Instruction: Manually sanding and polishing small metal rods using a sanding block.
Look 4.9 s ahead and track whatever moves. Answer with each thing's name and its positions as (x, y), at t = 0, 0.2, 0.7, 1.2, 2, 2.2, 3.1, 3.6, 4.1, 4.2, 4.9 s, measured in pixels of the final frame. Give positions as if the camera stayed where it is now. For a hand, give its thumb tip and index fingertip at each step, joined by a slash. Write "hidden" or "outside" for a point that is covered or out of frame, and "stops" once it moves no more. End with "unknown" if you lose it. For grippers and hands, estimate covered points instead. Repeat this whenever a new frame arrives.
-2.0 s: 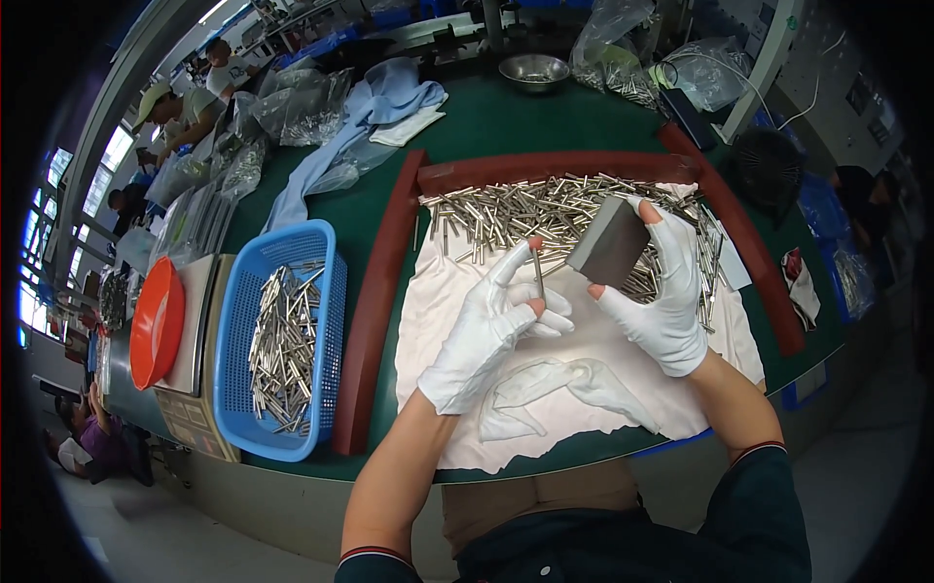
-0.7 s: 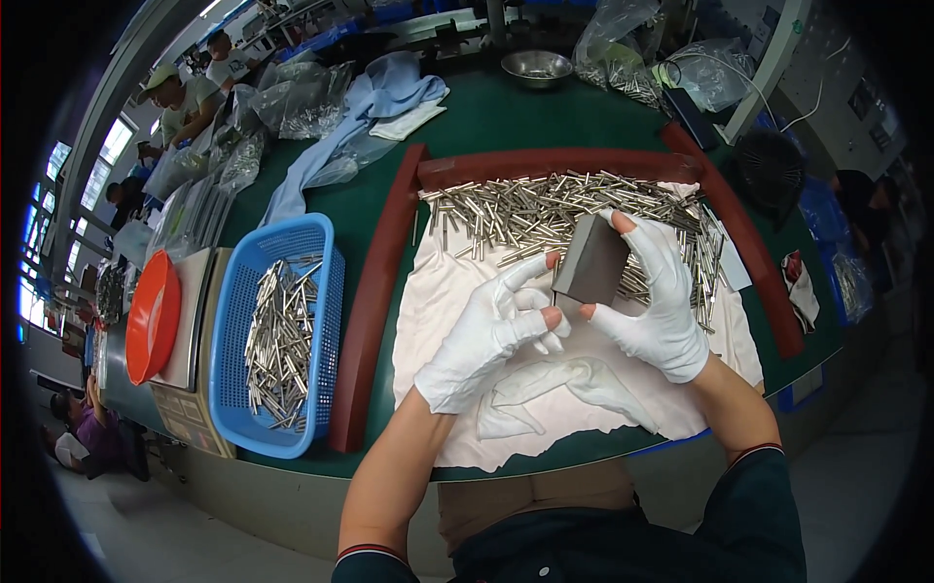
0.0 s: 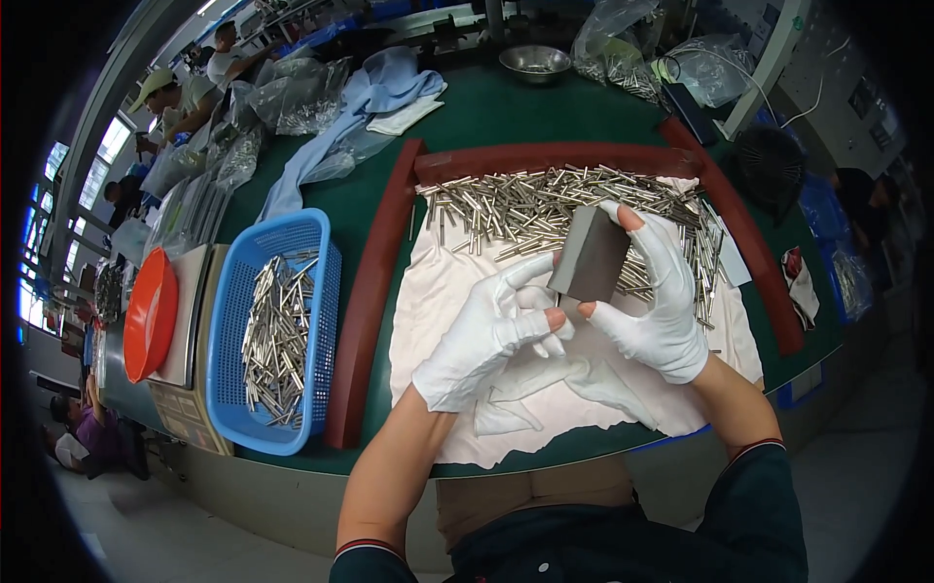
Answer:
gray sanding block: (590, 255) (586, 260) (584, 258) (587, 256) (588, 256) (591, 254) (612, 231) (600, 251) (599, 253) (598, 257) (604, 260)
small metal rod: (558, 287) (563, 295) (564, 299) (561, 294) (555, 285) (553, 279) (543, 264) (553, 271) (560, 276) stops
left hand: (566, 317)/(558, 258) (568, 323)/(559, 262) (570, 323)/(561, 264) (568, 318)/(558, 258) (565, 317)/(553, 256) (563, 316)/(552, 257) (548, 301)/(530, 237) (562, 307)/(545, 247) (566, 309)/(555, 250) (569, 311)/(554, 251) (575, 319)/(551, 249)
right hand: (587, 307)/(612, 211) (586, 309)/(611, 212) (585, 308)/(611, 211) (585, 307)/(614, 210) (586, 306)/(617, 210) (588, 305)/(618, 208) (601, 286)/(641, 196) (593, 297)/(632, 213) (591, 299)/(632, 215) (591, 298)/(636, 227) (592, 297)/(648, 240)

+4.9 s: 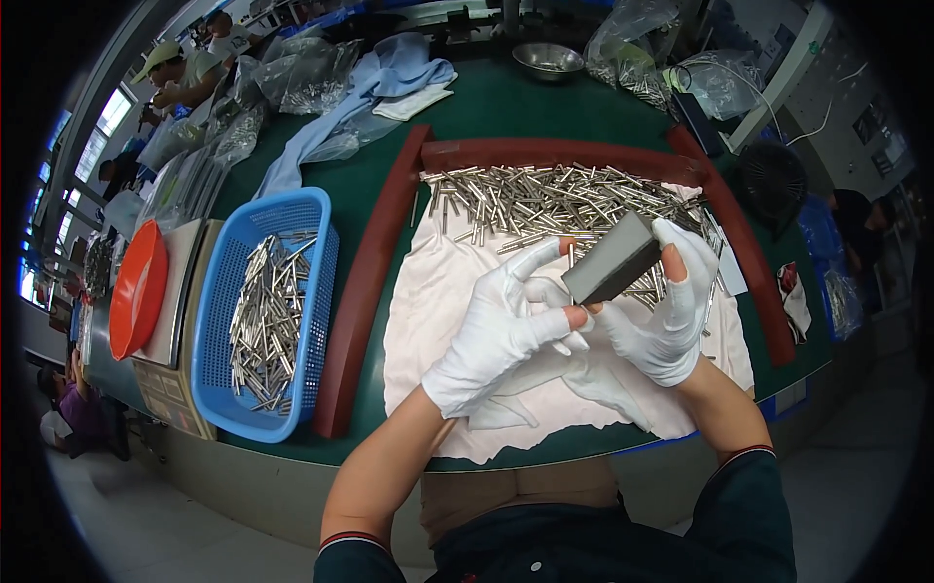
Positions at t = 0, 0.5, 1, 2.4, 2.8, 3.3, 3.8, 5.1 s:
gray sanding block: (613, 259) (608, 262) (627, 228) (607, 249) (605, 251) (604, 249) (602, 250) (597, 253)
small metal rod: (572, 271) (571, 268) (549, 258) (570, 281) (571, 287) stops
left hand: (580, 316)/(558, 246) (581, 316)/(556, 246) (558, 298)/(537, 229) (581, 313)/(569, 253) (574, 313)/(566, 253) (576, 310)/(568, 252) (575, 313)/(566, 252) (579, 322)/(568, 258)
right hand: (596, 296)/(662, 242) (597, 297)/(656, 244) (607, 277)/(669, 199) (591, 300)/(645, 207) (592, 299)/(643, 207) (593, 295)/(644, 208) (591, 294)/(642, 211) (587, 302)/(628, 212)

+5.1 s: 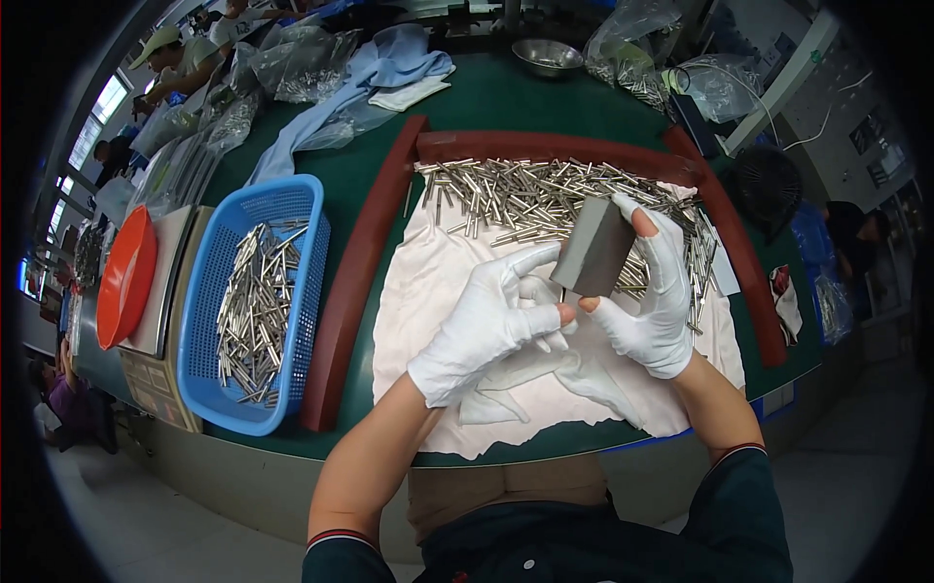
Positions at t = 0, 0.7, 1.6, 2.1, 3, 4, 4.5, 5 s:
gray sanding block: (594, 248) (598, 246) (603, 245) (606, 243) (594, 244) (593, 250) (594, 254) (613, 237)
small metal rod: (563, 284) (563, 280) (547, 254) (553, 259) (560, 276) (560, 281) (562, 280) (557, 266)
left hand: (574, 316)/(563, 252) (570, 312)/(556, 248) (559, 294)/(541, 233) (560, 298)/(540, 231) (568, 305)/(556, 250) (572, 307)/(552, 247) (573, 312)/(552, 253) (562, 303)/(545, 245)
right hand: (582, 297)/(627, 208) (586, 294)/(633, 207) (593, 289)/(642, 206) (588, 290)/(648, 204) (591, 295)/(626, 203) (595, 295)/(623, 213) (593, 301)/(620, 223) (600, 290)/(649, 210)

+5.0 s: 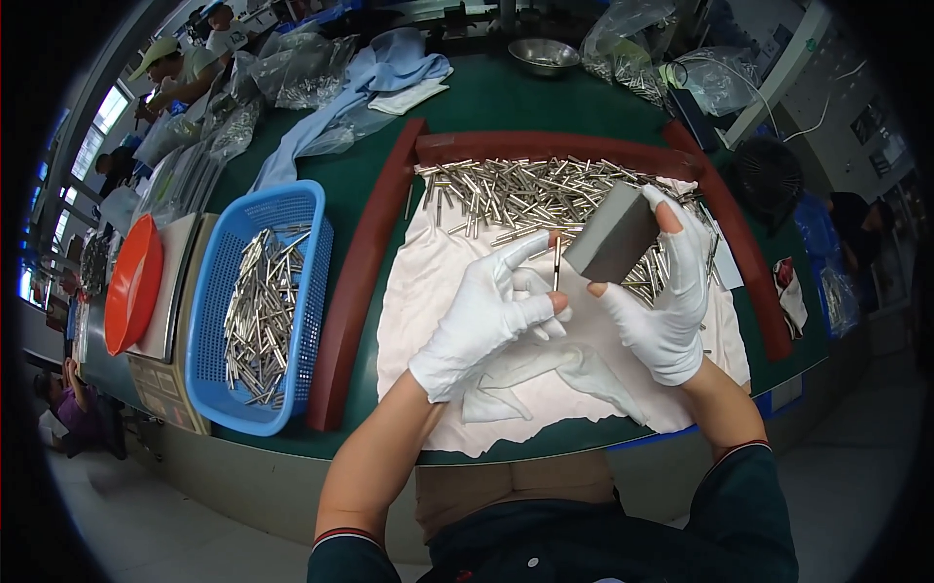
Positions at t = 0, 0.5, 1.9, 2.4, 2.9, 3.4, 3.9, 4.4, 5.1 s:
gray sanding block: (611, 233) (602, 237) (633, 211) (609, 231) (600, 240) (613, 232) (604, 231) (597, 241) (604, 228)
right hand: (601, 287)/(646, 205) (596, 289)/(631, 200) (611, 262)/(671, 182) (600, 280)/(643, 191) (597, 287)/(628, 205) (608, 273)/(648, 204) (607, 272)/(627, 201) (597, 282)/(628, 212) (603, 272)/(637, 199)

